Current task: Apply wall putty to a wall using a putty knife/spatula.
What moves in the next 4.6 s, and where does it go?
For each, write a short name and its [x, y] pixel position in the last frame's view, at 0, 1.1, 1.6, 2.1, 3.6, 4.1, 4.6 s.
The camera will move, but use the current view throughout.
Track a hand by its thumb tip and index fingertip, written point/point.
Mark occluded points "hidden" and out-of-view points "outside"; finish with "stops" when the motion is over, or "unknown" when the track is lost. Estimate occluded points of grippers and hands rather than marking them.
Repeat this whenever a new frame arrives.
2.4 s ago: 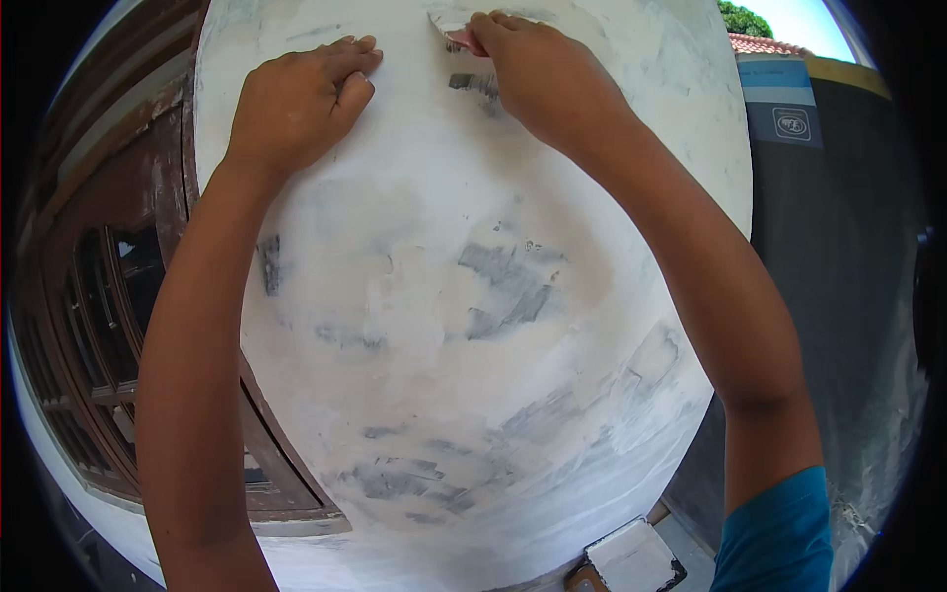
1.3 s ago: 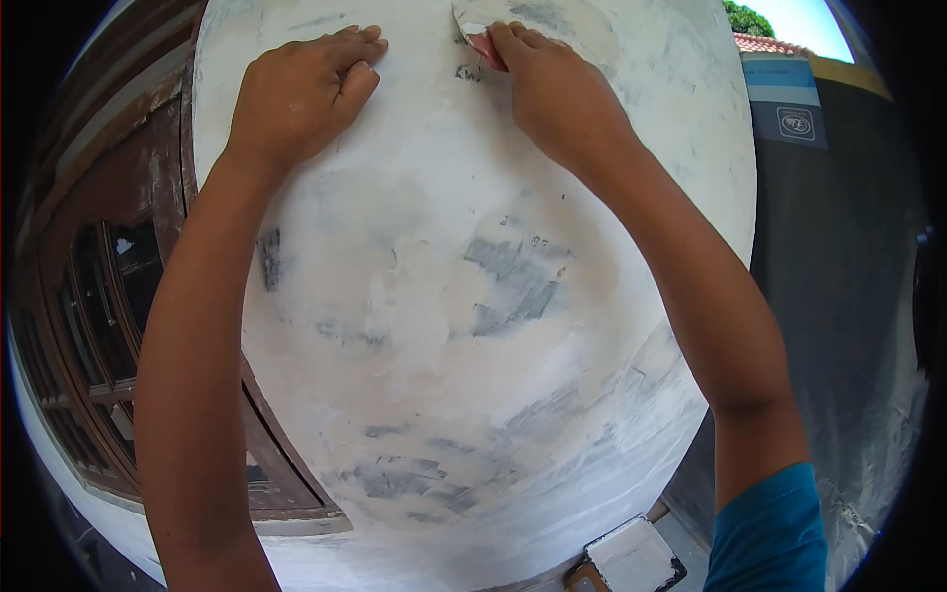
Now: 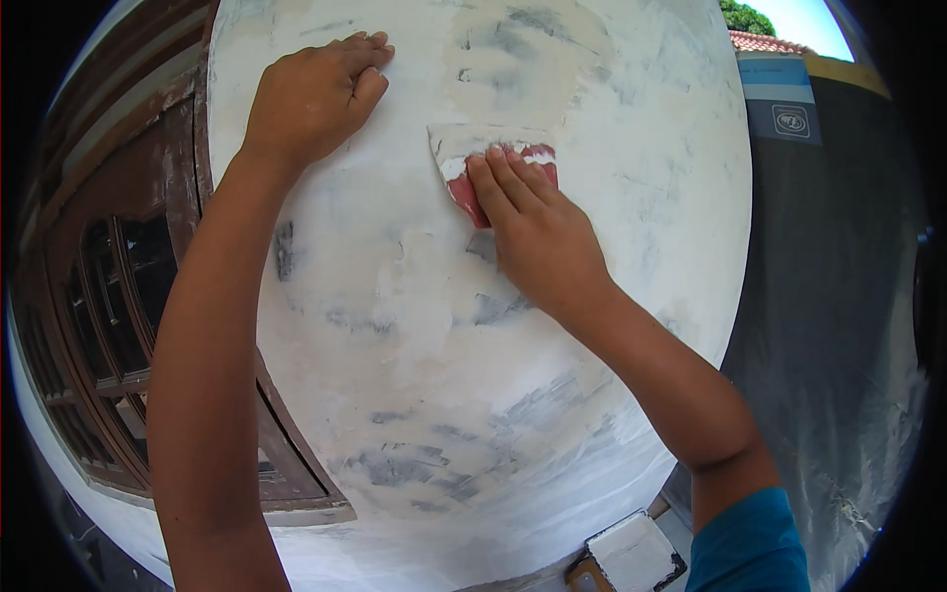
red plastic putty scraper: [493, 167] [493, 59] [502, 107] [506, 152] [526, 200] [500, 204] [546, 94]
right hand: [498, 206]/[487, 163] [527, 94]/[517, 60] [548, 147]/[530, 98] [563, 189]/[518, 145] [543, 243]/[527, 192] [503, 255]/[496, 201] [570, 133]/[560, 103]

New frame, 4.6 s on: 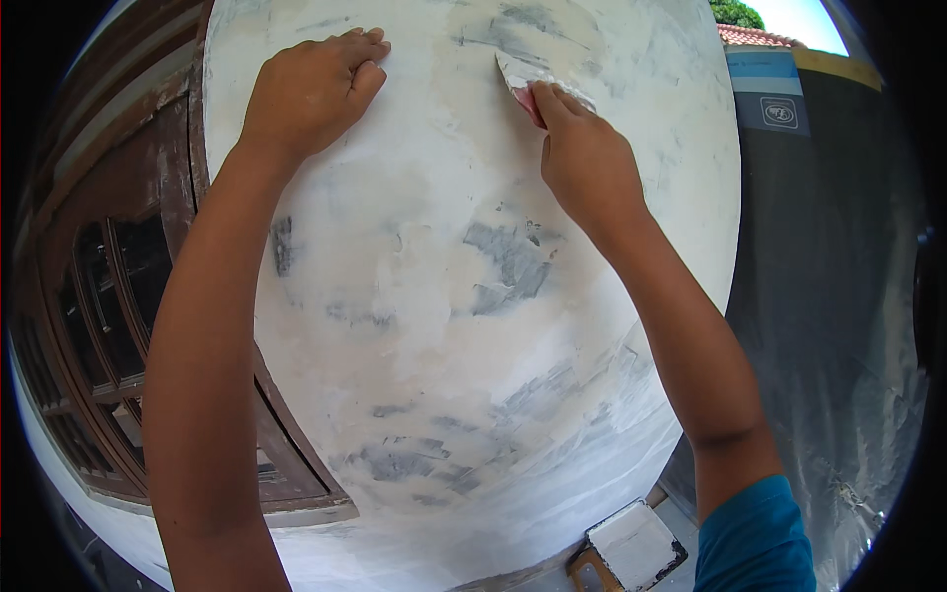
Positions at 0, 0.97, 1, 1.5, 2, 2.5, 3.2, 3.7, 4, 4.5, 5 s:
red plastic putty scraper: [534, 90] outside [494, 14] [496, 27] [498, 41] [507, 370] [610, 546] [680, 508] [698, 503] [664, 555] [643, 522]
left hand: [364, 62]/[374, 50] [366, 64]/[378, 48] [372, 62]/[385, 46] [368, 65]/[380, 49] [366, 65]/[380, 49] [363, 76]/[374, 54] [540, 570]/[536, 556] [585, 554]/[588, 557] [613, 547]/[616, 557] [596, 576]/[591, 589] [592, 560]/[599, 568]
right hand: [558, 128]/[548, 99] [543, 58]/[512, 28] [539, 47]/[511, 18] [533, 67]/[523, 42] [535, 80]/[528, 49] [527, 406]/[511, 363] [625, 550]/[627, 553] [695, 517]/[695, 509] [716, 506]/[705, 493] [670, 553]/[668, 550] [648, 526]/[645, 524]

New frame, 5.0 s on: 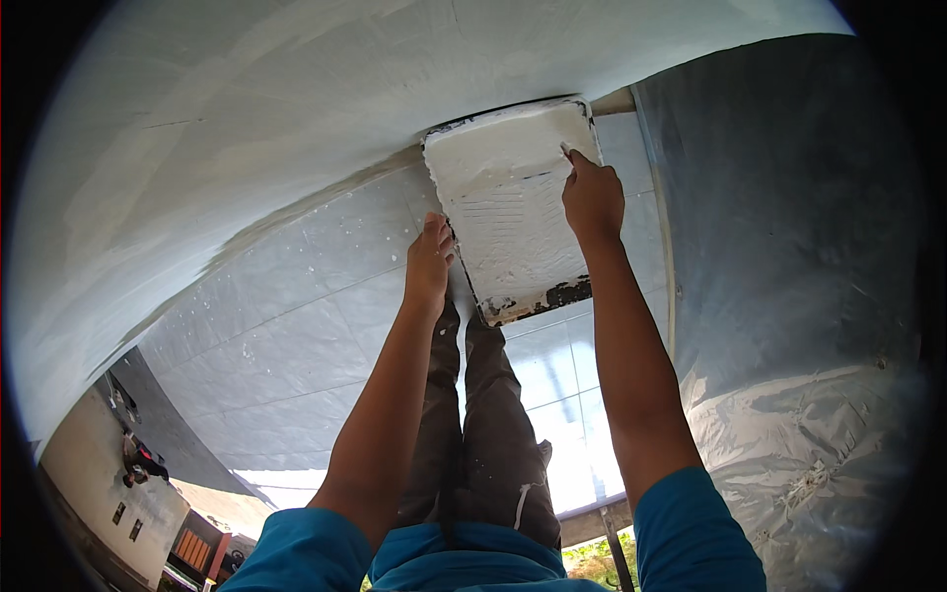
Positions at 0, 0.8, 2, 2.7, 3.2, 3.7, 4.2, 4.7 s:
red plastic putty scraper: [571, 157] [497, 204] [497, 224] [471, 194] [505, 210] [508, 207] [496, 208] [500, 204]
right hand: [578, 172]/[574, 160] [512, 211]/[507, 201] [507, 217]/[506, 214] [483, 186]/[481, 179] [515, 203]/[516, 198] [520, 204]/[519, 195] [512, 204]/[512, 196] [513, 202]/[512, 192]

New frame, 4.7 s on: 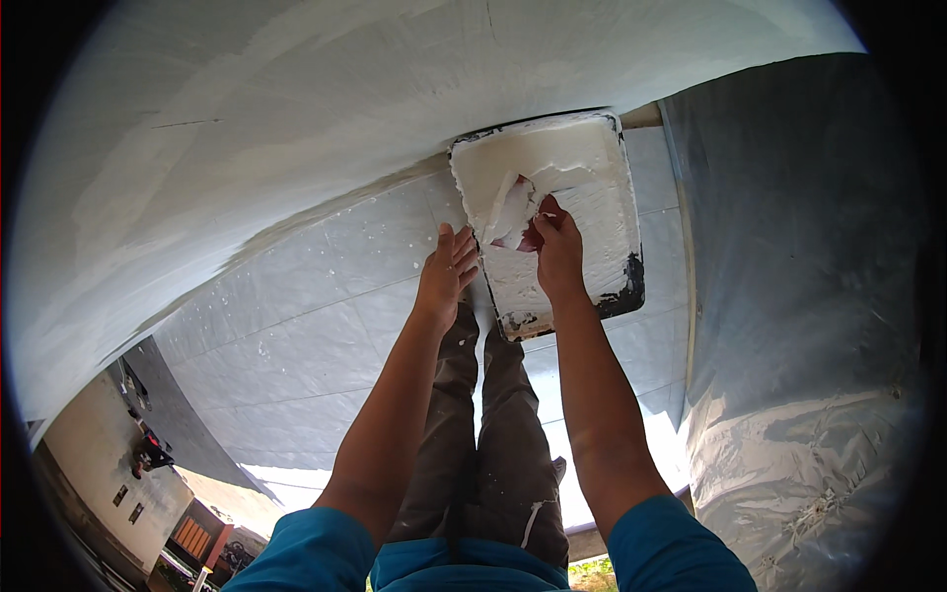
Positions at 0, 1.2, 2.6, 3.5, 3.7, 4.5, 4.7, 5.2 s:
red plastic putty scraper: [522, 216] [545, 234] [587, 256] hidden hidden hidden hidden hidden
left hand: [441, 224]/[465, 232] [439, 230]/[465, 238] [407, 281]/[446, 277] unknown
right hand: [536, 214]/[535, 204] [556, 231]/[560, 230] [620, 262]/[602, 217] unknown

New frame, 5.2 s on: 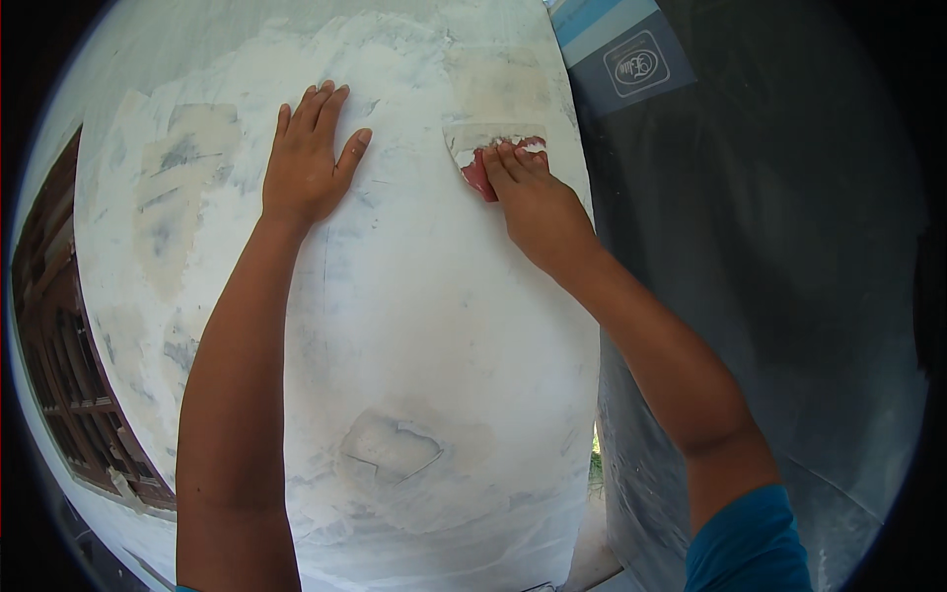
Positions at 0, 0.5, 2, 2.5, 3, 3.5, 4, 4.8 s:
red plastic putty scraper: [496, 154] [501, 158] [452, 185] [491, 194] [487, 201] [457, 195] [479, 202] [545, 550]
right hand: [522, 172]/[494, 135] [509, 169]/[491, 136] [485, 188]/[466, 156] [522, 210]/[512, 179] [503, 220]/[501, 189] [476, 218]/[454, 180] [496, 242]/[485, 202] [560, 565]/[559, 550]

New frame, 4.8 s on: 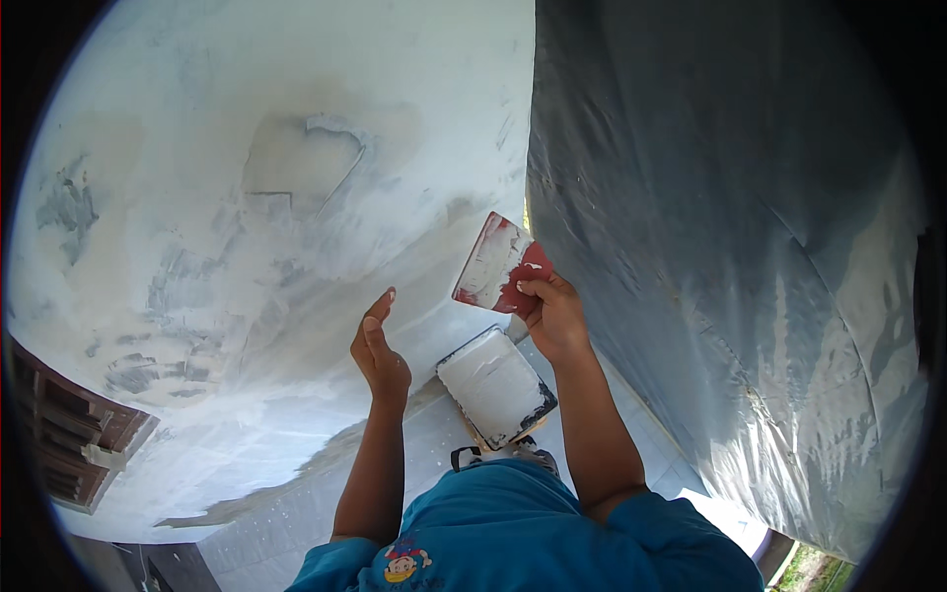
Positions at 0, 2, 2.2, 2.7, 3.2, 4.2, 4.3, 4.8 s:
red plastic putty scraper: [502, 268] [484, 385] [477, 397] [473, 410] [482, 409] [490, 403] stops
left hand: [368, 318]/[391, 296] [452, 422]/[468, 427] stops
right hand: [523, 283]/[517, 266] [491, 391]/[486, 383] [480, 400]/[473, 394] [483, 413]/[474, 403] [487, 405]/[485, 403] [496, 396]/[492, 393] [497, 393]/[493, 388] [501, 399]/[500, 394]

